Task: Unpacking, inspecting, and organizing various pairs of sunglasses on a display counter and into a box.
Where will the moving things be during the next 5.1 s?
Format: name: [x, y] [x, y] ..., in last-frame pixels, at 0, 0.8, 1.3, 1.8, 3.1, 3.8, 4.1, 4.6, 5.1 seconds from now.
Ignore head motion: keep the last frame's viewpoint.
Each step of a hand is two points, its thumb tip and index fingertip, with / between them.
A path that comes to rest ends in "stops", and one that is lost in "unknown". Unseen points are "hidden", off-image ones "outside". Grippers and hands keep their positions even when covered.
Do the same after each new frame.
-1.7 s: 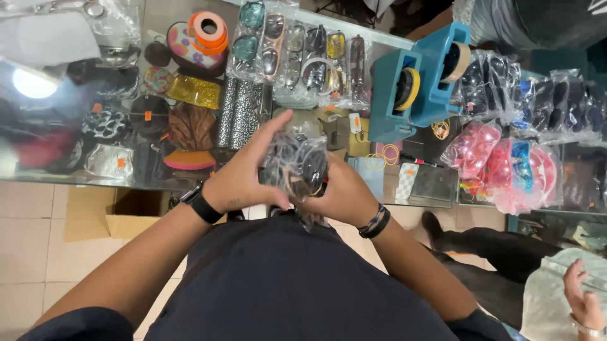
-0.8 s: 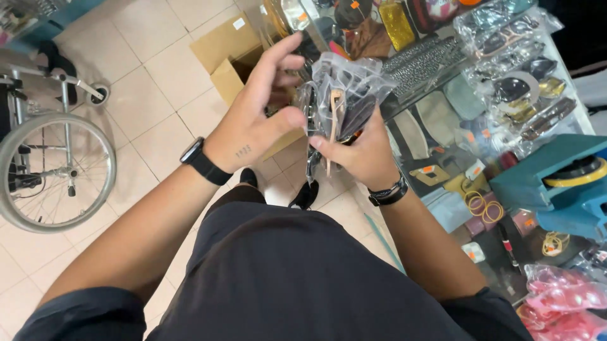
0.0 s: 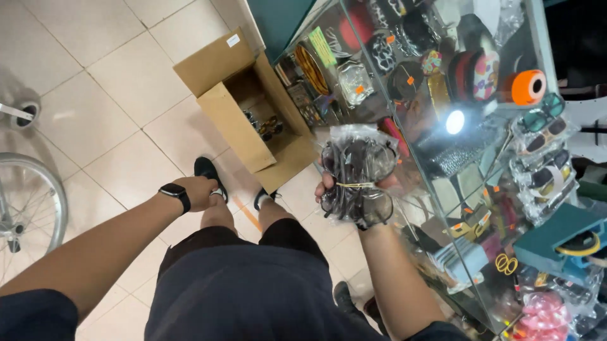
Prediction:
bundle of bagged sunglasses: [358, 178] [287, 136] [276, 126] [272, 124] [245, 118] [237, 120] stops
left hand: [216, 197]/[214, 191] [278, 134]/[277, 133] [272, 123]/[272, 125] [261, 121]/[263, 124] [234, 120]/[232, 121] [229, 118]/[227, 120] stops
right hand: [396, 181]/[321, 163] [293, 146]/[287, 146] [281, 145]/[277, 141] [278, 132]/[269, 133] [248, 125]/[247, 124] [238, 128]/[241, 122] [237, 142]/[237, 136] [234, 130]/[233, 132] [240, 135]/[237, 134]

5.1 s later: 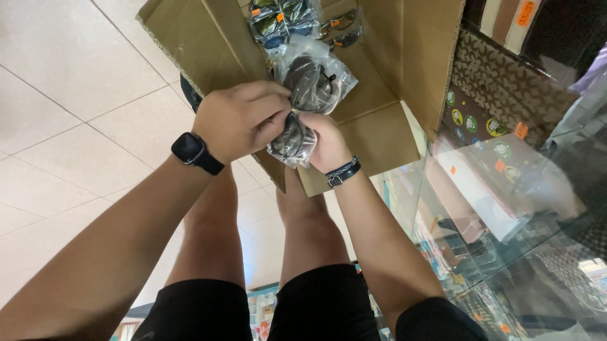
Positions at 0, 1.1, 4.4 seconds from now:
bundle of bagged sunglasses: [305, 99] [324, 28] hidden
open cardboard box: [311, 62] [303, 58] [278, 63]
left hand: [287, 108]/[285, 111] [208, 93]/[159, 36] [193, 94]/[192, 82]
right hand: [301, 115]/[293, 105] [310, 58]/[328, 26] unknown

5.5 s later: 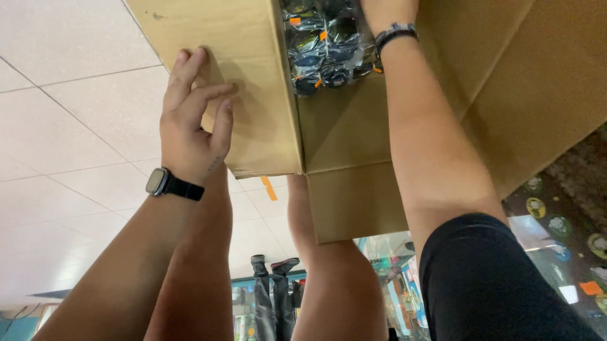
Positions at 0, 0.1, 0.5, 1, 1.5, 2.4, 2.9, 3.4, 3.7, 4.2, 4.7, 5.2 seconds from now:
open cardboard box: [337, 90] [339, 87] [397, 92] stops
left hand: [224, 99]/[231, 88] [224, 110]/[234, 102] [248, 228]/[254, 218] outside outside outside unknown

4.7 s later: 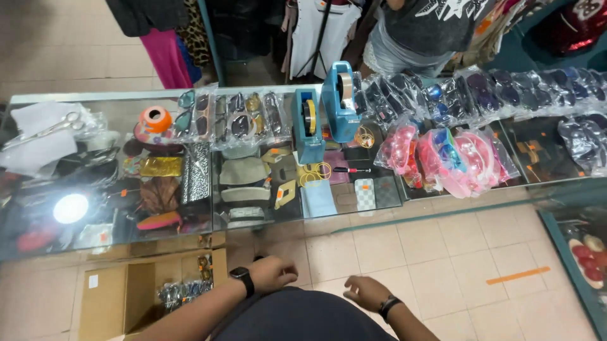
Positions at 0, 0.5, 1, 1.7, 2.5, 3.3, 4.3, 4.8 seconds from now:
yellow rubber band: [323, 170] [323, 170] [323, 170] [323, 170] [367, 148] hidden hidden hidden
yellow rubber band: [309, 173] [309, 173] [309, 173] [309, 173] [309, 172] [349, 171] [357, 163] hidden
left hand: [296, 277]/[295, 278] [310, 192]/[301, 193] [307, 187]/[299, 191] [302, 191]/[306, 186] [304, 176]/[304, 176] [344, 173]/[347, 173] [347, 170]/[346, 163] [313, 162]/[295, 136]
right hand: [345, 293]/[346, 287] [341, 195]/[347, 197] [335, 195]/[345, 198] [327, 177]/[322, 170] [365, 149]/[361, 149] [350, 172]/[345, 169] [362, 159]/[359, 156] [378, 169]/[384, 167]

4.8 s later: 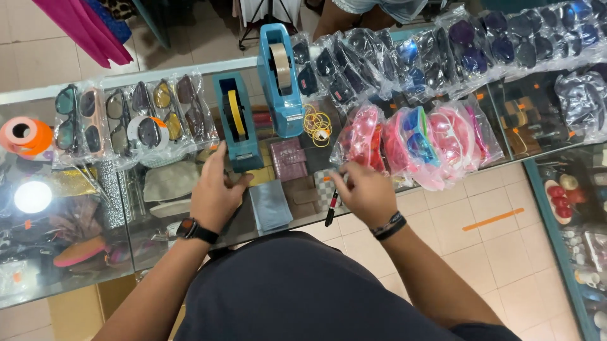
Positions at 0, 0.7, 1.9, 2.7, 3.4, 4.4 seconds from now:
blue dispenser with yellow tape: [236, 120] [254, 96] [247, 98] stops
dark metal scissors: [93, 182] hidden hidden outside outside outside
left hand: [249, 177]/[221, 144] [260, 149]/[233, 114] [12, 259]/[21, 259] outside outside outside
right hand: [332, 176]/[340, 171] [295, 176]/[296, 168] [38, 228]/[57, 206] [20, 243]/[15, 232] [21, 241]/[22, 235] [27, 247]/[33, 239]

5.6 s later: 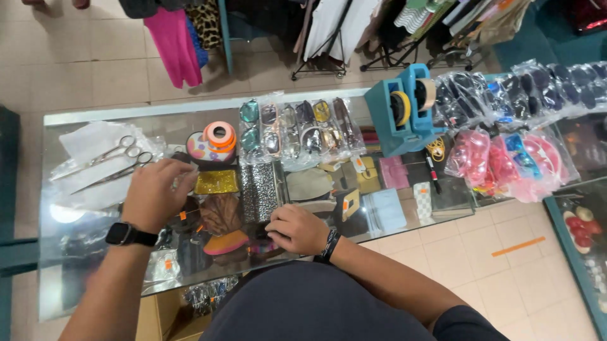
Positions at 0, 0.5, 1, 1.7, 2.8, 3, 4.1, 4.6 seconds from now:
brown sunglasses: [344, 123] [344, 123] [344, 123] [344, 123] [362, 172] [366, 173] [390, 184] [381, 188]
clear plastic sleeve: [346, 126] [346, 126] [346, 126] [346, 126] [358, 173] [357, 174] [287, 211] [242, 227]
left hand: [194, 177]/[192, 170] [337, 150]/[355, 129] [375, 161]/[385, 147] [367, 198]/[367, 195] [367, 148]/[366, 152] [373, 149]/[369, 153] [263, 206]/[266, 206] [205, 223]/[203, 222]
right hand: [268, 233]/[269, 231] [354, 220]/[351, 214] [405, 203]/[399, 199] [364, 151]/[360, 154] [395, 182]/[396, 175] [394, 180]/[392, 168] [396, 173]/[393, 158] [273, 263]/[261, 219]

